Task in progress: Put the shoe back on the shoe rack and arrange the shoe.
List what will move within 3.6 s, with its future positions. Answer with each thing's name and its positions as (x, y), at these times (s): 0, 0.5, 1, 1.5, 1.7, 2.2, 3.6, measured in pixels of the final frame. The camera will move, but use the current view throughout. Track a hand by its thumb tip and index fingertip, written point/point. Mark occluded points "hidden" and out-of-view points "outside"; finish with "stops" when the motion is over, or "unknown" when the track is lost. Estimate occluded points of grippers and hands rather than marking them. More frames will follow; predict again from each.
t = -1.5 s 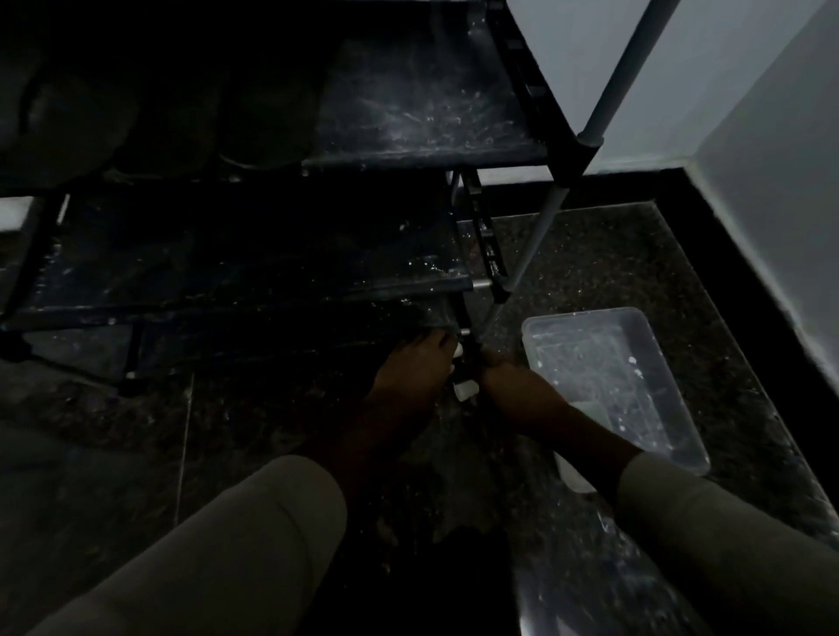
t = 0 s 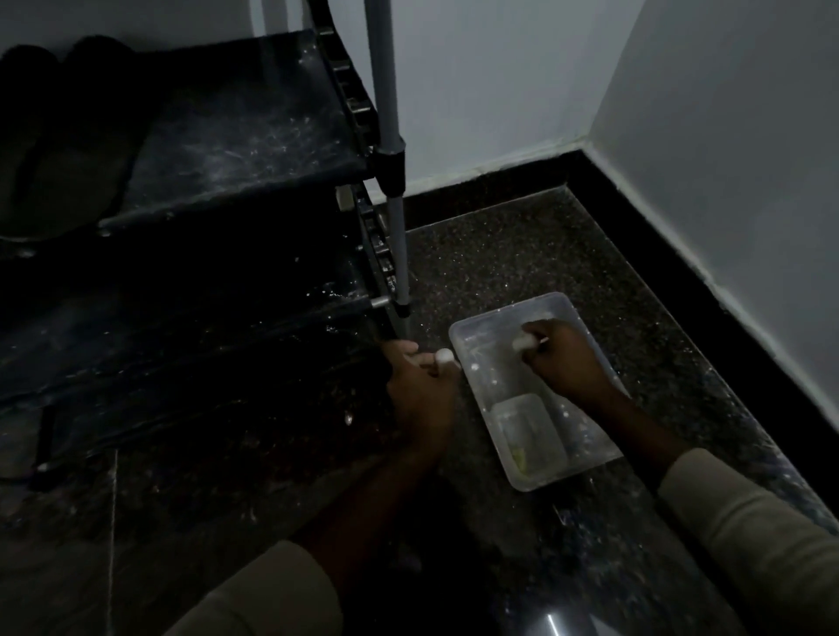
small white ball: (444, 357) (507, 333) (514, 339) stops
small white ball: (524, 344) (530, 327) stops
tiny white fragment: (349, 418) (349, 418) (349, 418) (349, 418) (349, 418) (351, 423) (533, 356)
left hand: (445, 351)/(418, 344) (505, 330)/(501, 318) (492, 353)/(490, 334) (324, 434)/(322, 425) (324, 430)/(324, 425) (342, 424)/(348, 433) (493, 362)/(486, 353)
right hand: (523, 353)/(528, 331) (537, 331)/(531, 326) (545, 346)/(546, 314) (377, 412)/(379, 403) (360, 430)/(363, 422) (356, 425)/(359, 436) (535, 362)/(537, 359)

